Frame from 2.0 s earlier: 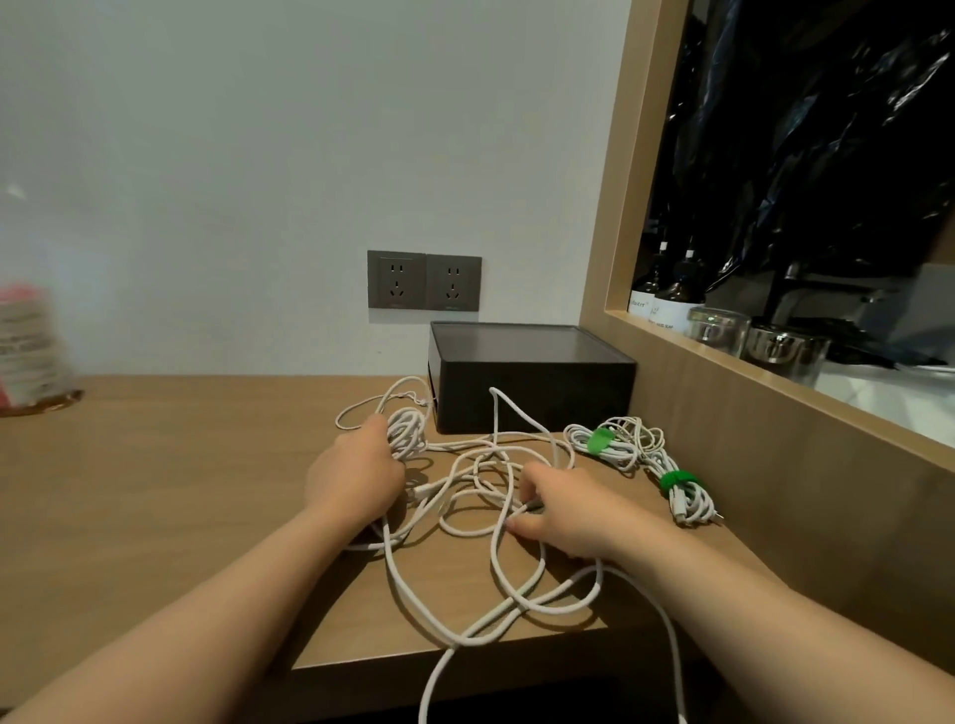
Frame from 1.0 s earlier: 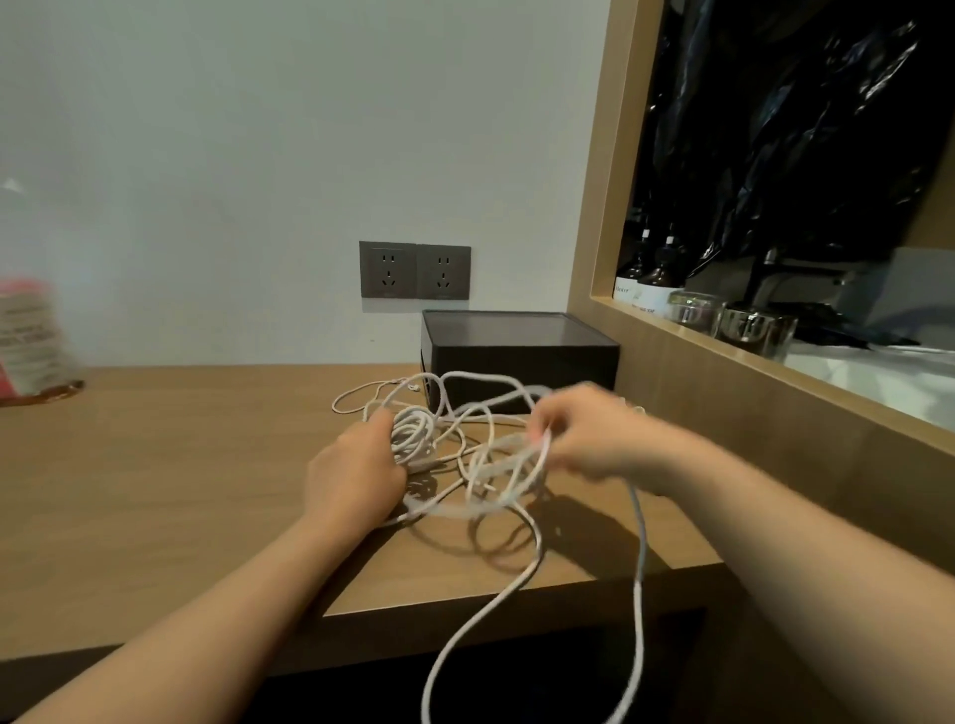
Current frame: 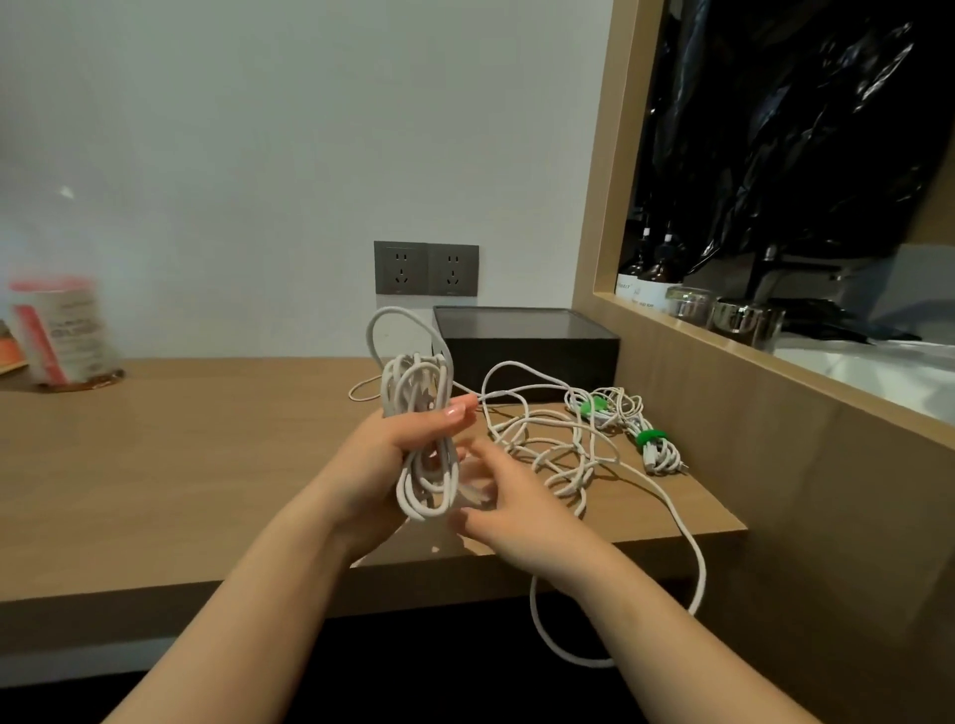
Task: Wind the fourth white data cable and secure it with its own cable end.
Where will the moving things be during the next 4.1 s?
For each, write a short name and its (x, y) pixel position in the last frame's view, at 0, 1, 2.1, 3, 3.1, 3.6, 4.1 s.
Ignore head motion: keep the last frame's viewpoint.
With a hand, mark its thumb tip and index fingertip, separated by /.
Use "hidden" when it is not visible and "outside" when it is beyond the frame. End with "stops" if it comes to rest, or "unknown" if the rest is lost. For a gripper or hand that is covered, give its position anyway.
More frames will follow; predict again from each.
long white data cable: (422, 418) (448, 429) (470, 436) (438, 432) (443, 434) (399, 397) (410, 420)
left hand: (466, 421)/(489, 404) (484, 457)/(481, 466) (476, 459)/(475, 436) (471, 452)/(462, 449) (476, 456)/(462, 454) (433, 411)/(415, 417) (418, 362)/(431, 402)
right hand: (437, 506)/(430, 449) (431, 388)/(443, 376) (498, 369)/(484, 404) (506, 365)/(505, 363) (509, 359)/(509, 359) (518, 369)/(538, 400) (492, 356)/(476, 378)

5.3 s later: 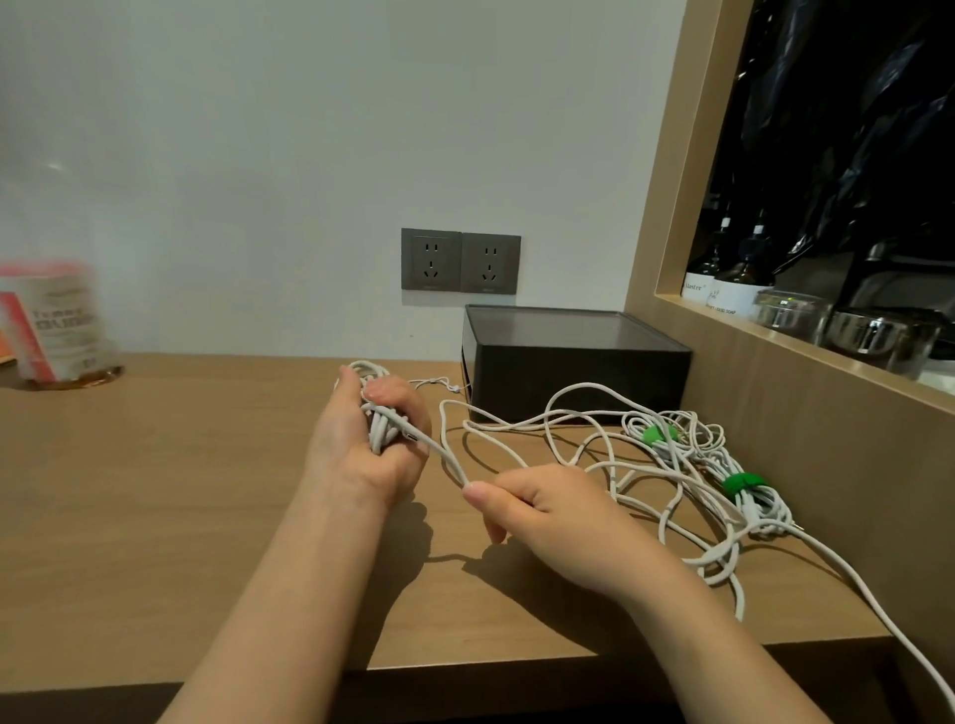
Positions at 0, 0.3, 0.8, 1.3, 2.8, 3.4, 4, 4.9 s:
long white data cable: (382, 424) (376, 431) (406, 412) (433, 387) (398, 385) (421, 376) (439, 438) (383, 407)
left hand: (351, 351)/(372, 375) (367, 336)/(361, 363) (403, 330)/(430, 359) (493, 390)/(503, 403) (447, 389)/(439, 403) (463, 340)/(458, 378) (414, 327)/(429, 375) (368, 380)/(361, 379)
right hand: (459, 479)/(482, 540) (467, 477)/(462, 489) (464, 464)/(515, 535) (532, 467)/(575, 485) (566, 461)/(570, 466) (577, 348)/(552, 338) (473, 415)/(468, 420) (519, 440)/(513, 423)

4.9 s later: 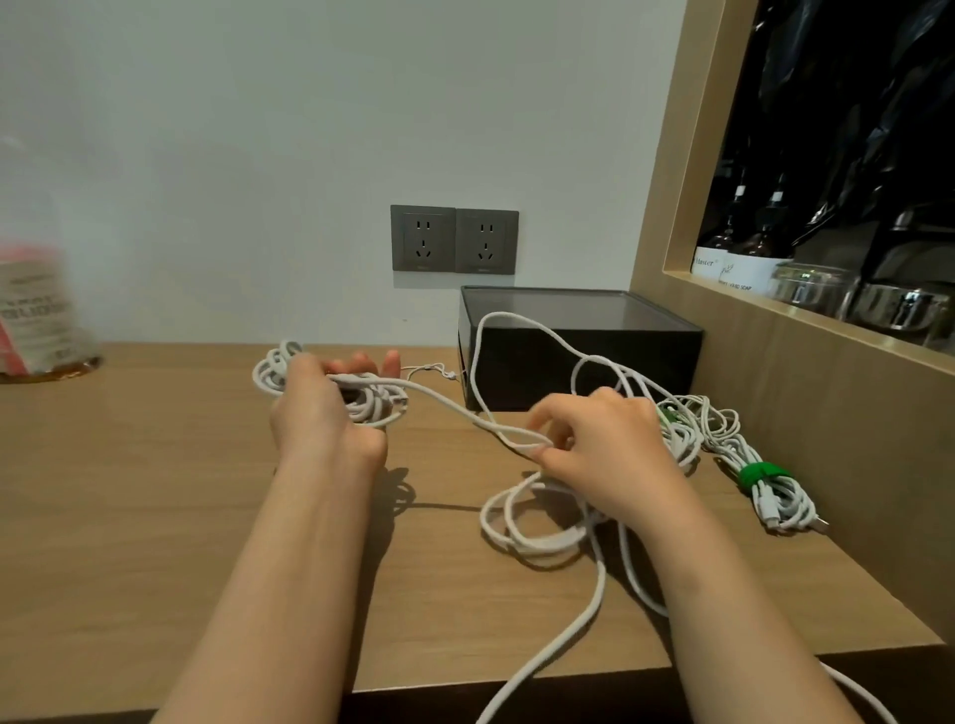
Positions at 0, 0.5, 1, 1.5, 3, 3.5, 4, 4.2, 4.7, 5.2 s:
long white data cable: (366, 397) (392, 402) (396, 381) (413, 409) (482, 396) (466, 369) (417, 350) (436, 361) (369, 333) (452, 433)
left hand: (349, 367)/(341, 366) (382, 316)/(373, 360) (393, 289)/(387, 314) (460, 344)/(444, 353) (523, 441)/(527, 423) (512, 380)/(496, 394) (476, 367)/(466, 366) (481, 362)/(473, 378) (416, 327)/(407, 341) (451, 312)/(452, 363)
right hand: (516, 430)/(509, 413) (560, 390)/(540, 387) (542, 361)/(519, 377) (550, 386)/(539, 362) (557, 353)/(546, 330) (569, 381)/(547, 330) (618, 339)/(612, 342) (600, 306)/(590, 321) (573, 344)/(573, 374) (556, 335)/(537, 323)

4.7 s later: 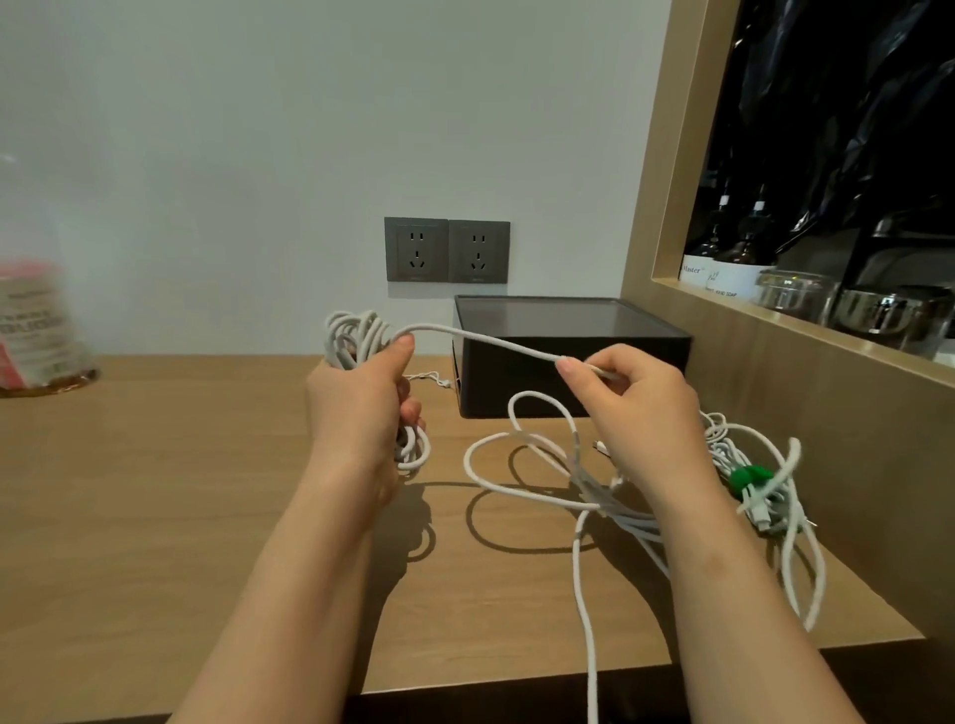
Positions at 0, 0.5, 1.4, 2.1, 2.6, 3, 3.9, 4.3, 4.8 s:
long white data cable: (363, 343) (444, 439) (407, 431) (373, 409) (409, 436) (430, 417) (421, 425) (423, 428) (460, 390)
left hand: (408, 337)/(399, 351) (443, 322)/(444, 372) (396, 365)/(397, 383) (362, 315)/(388, 343) (439, 329)/(479, 310) (486, 370)/(475, 361) (450, 349)/(445, 378) (460, 352)/(453, 372) (515, 422)/(521, 393)
right hand: (561, 351)/(562, 380) (544, 343)/(525, 331) (430, 429)/(407, 420) (586, 361)/(599, 422) (589, 384)/(583, 399) (579, 363)/(563, 379) (536, 364)/(516, 368) (514, 370)/(504, 347) (496, 366)/(515, 352)

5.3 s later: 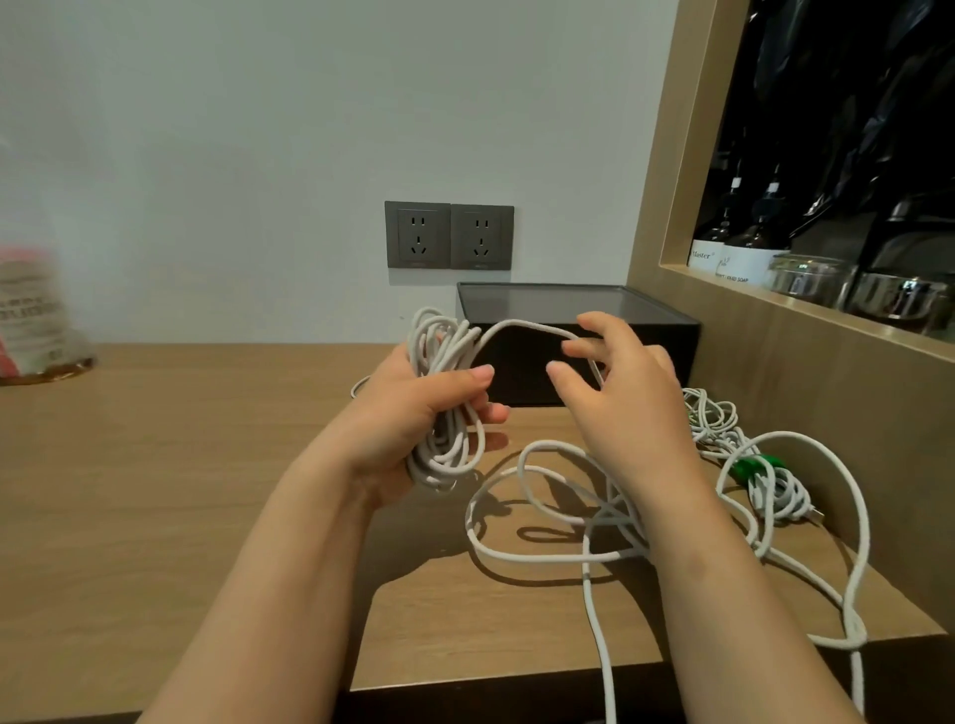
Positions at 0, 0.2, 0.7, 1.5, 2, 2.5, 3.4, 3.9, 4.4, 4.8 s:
long white data cable: (446, 366) (448, 357) (426, 355) (434, 428) (391, 404) (378, 390) (465, 390) (482, 405) (464, 399) (454, 434)
left hand: (498, 371)/(486, 361) (504, 354)/(484, 363) (470, 327)/(444, 351) (447, 317)/(435, 361) (358, 326)/(396, 359) (350, 332)/(367, 346) (501, 425)/(494, 403) (510, 444)/(502, 390) (492, 422)/(481, 395) (488, 405)/(484, 413)
right hand: (551, 350)/(569, 303) (557, 363)/(556, 351) (563, 316)/(535, 319) (436, 402)/(402, 379) (420, 424)/(401, 409) (482, 444)/(490, 471) (518, 392)/(548, 405) (514, 402)/(528, 397) (521, 358)/(509, 341) (553, 467)/(522, 459)

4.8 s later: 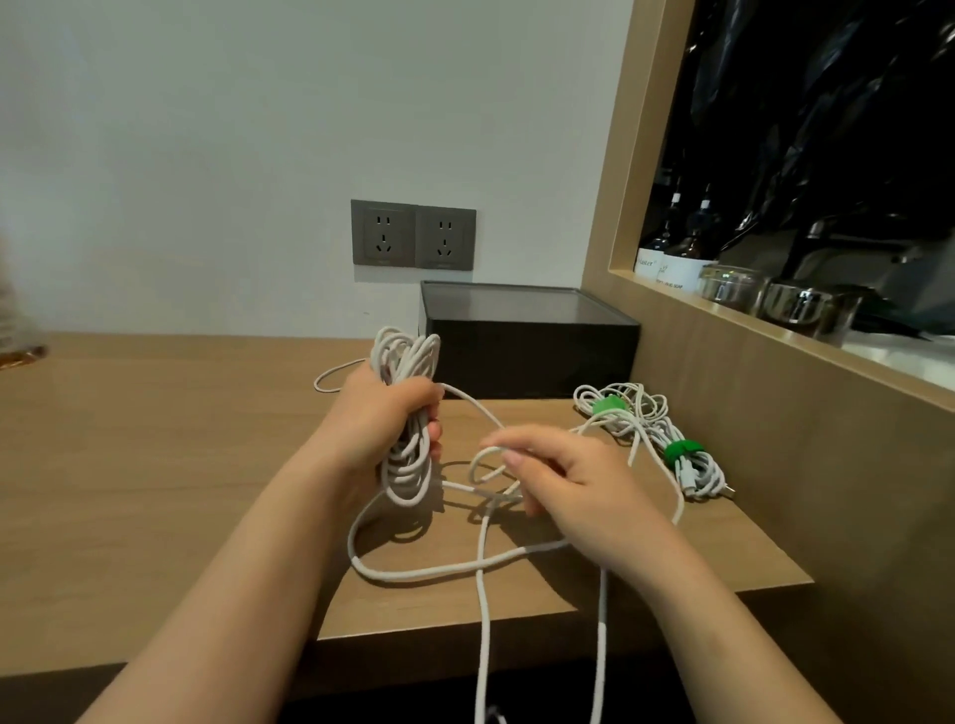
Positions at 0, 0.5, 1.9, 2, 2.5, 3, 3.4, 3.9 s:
long white data cable: (409, 418) (422, 452) (282, 487) (293, 486) (356, 501) (417, 528) (448, 510) (442, 460)
left hand: (442, 393)/(438, 400) (462, 405)/(453, 397) (293, 433)/(276, 436) (301, 437)/(285, 436) (392, 443)/(380, 450) (477, 503)/(464, 498) (518, 566)/(490, 536) (490, 470)/(472, 459)
right hand: (497, 447)/(468, 439) (547, 499)/(566, 470) (765, 426)/(696, 461) (649, 444)/(644, 490) (623, 450)/(616, 451) (532, 431)/(519, 481) (572, 405)/(542, 440) (574, 420)/(568, 471)

